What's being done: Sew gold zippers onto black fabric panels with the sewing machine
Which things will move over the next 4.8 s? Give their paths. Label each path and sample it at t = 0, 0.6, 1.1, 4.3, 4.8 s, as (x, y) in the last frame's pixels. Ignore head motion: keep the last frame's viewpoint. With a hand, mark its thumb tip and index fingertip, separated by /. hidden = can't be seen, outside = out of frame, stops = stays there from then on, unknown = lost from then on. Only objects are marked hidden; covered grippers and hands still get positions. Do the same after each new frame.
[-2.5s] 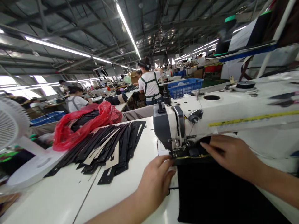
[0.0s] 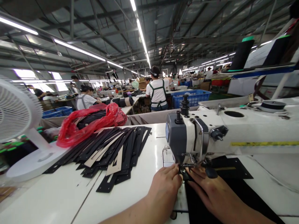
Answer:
black fabric panel with gold zipper and slotted trim: (224, 190) outside outside hidden hidden
left hand: (182, 180)/(183, 180) (183, 216)/(183, 196) outside/(180, 223) unknown
right hand: (191, 180)/(183, 170) outside/(209, 202) outside unknown

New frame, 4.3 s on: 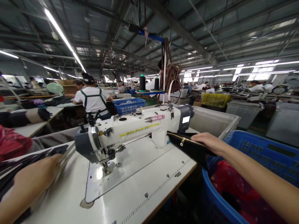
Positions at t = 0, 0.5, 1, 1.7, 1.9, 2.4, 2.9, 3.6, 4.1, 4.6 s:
black fabric panel with gold zipper: (192, 148) (156, 174) (147, 169) (154, 180) (151, 183) (138, 185) (130, 189) (133, 188) (134, 191) (127, 188)
black slotted zipper trim piece: hidden (87, 179) (74, 195) (71, 198) stops
right hand: (190, 138)/(188, 143) (147, 192)/(143, 186) (66, 221)/(74, 196) (150, 162)/(156, 162) (149, 162)/(153, 157) (139, 162)/(143, 162) (132, 160)/(135, 164) (133, 166)/(129, 166) (135, 170)/(140, 165) (121, 183)/(115, 168)

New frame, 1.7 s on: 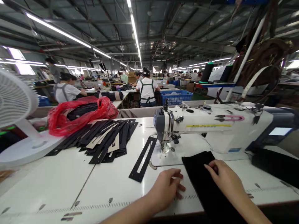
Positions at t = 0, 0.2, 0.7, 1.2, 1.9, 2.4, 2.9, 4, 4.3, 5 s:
black fabric panel with gold zipper: (210, 184) (209, 185) (198, 180) (189, 178) (194, 179) (193, 183) (187, 176) (186, 178) (186, 177) (189, 177)
black slotted zipper trim piece: (143, 159) (143, 159) (143, 159) (143, 159) (143, 159) (143, 159) (143, 159) (142, 162) (141, 171) (147, 181)
left hand: (178, 179)/(182, 171) (188, 176)/(190, 172) (176, 169)/(175, 179) (171, 184)/(172, 164) (180, 164)/(178, 178) (175, 189)/(167, 156) (178, 198)/(169, 155) (151, 205)/(148, 166) outside/(146, 174) (146, 194)/(150, 169)
right hand: (208, 164)/(212, 167) (206, 163)/(209, 160) (198, 159)/(200, 159) (191, 153)/(191, 158) (193, 160)/(186, 157) (191, 163)/(194, 161) (180, 168)/(175, 153) (177, 175)/(167, 165) (179, 177)/(169, 182) (174, 168)/(168, 158)

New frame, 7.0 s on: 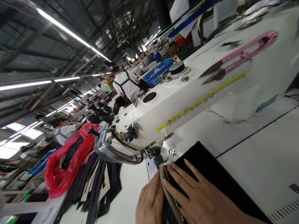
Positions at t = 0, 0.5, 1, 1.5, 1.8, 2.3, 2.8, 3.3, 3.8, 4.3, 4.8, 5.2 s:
black fabric panel with gold zipper: (206, 190) (207, 192) (208, 194) (209, 197) (205, 194) (193, 174) (185, 166) (189, 170) (192, 169) (194, 173) (190, 164) (187, 157)
black slotted zipper trim piece: (171, 196) (172, 195) (175, 208) (175, 204) (175, 203) (174, 188) (168, 181) (171, 185) (172, 184) (174, 187) (171, 180) (168, 170)
left hand: (160, 195)/(166, 179) (159, 194)/(167, 177) (161, 193)/(166, 177) (159, 195)/(166, 179) (163, 194)/(167, 178) (161, 175)/(164, 167) (161, 171)/(163, 162) (160, 171)/(164, 163) (162, 169)/(165, 162) (163, 182)/(167, 174) (160, 177)/(166, 170) (158, 166)/(163, 165)
right hand: (174, 207)/(162, 181) (178, 206)/(160, 181) (183, 202)/(161, 184) (180, 207)/(163, 182) (185, 202)/(164, 185) (183, 183)/(164, 170) (180, 177)/(157, 166) (182, 178)/(160, 165) (179, 173)/(159, 164) (182, 183)/(160, 171) (180, 175)/(160, 166) (175, 169)/(158, 158)

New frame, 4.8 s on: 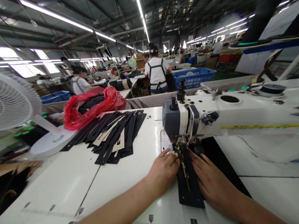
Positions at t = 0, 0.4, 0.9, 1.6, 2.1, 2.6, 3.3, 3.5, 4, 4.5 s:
black fabric panel with gold zipper: (213, 169) (210, 162) (209, 160) (208, 158) (207, 161) (208, 160) (210, 159) (210, 157) (210, 156) (209, 152)
black slotted zipper trim piece: (186, 171) (185, 163) (184, 162) (185, 159) (186, 161) (187, 160) (183, 159) (182, 157) (182, 156) (182, 153)
left hand: (178, 164)/(182, 162) (178, 155)/(180, 157) (177, 163)/(181, 152) (178, 165)/(180, 154) (180, 167)/(184, 160) (180, 167)/(183, 160) (181, 170)/(183, 169) (181, 165)/(182, 164) (183, 170)/(183, 169) (181, 160)/(182, 161)
right hand: (194, 172)/(181, 156) (189, 165)/(179, 149) (188, 163)/(182, 152) (187, 154)/(184, 155) (188, 150)/(186, 148) (185, 143)/(189, 149) (196, 174)/(181, 166) (195, 168)/(182, 162) (194, 167)/(182, 163) (193, 159)/(185, 161)

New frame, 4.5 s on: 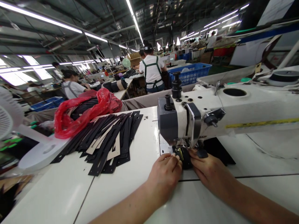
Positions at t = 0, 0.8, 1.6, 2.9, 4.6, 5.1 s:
black fabric panel with gold zipper: (213, 152) (208, 147) (208, 146) (206, 145) (222, 177) (221, 191)
black slotted zipper trim piece: (183, 156) (182, 151) (181, 151) (182, 151) (214, 170) (212, 159)
left hand: (183, 165)/(183, 164) (177, 158)/(181, 157) (179, 157)/(180, 158) (176, 156)/(180, 156) (181, 216)/(189, 209) outside/(238, 200)
right hand: (195, 161)/(186, 165) (190, 152)/(185, 154) (190, 150)/(186, 152) (190, 150)/(187, 151) unknown

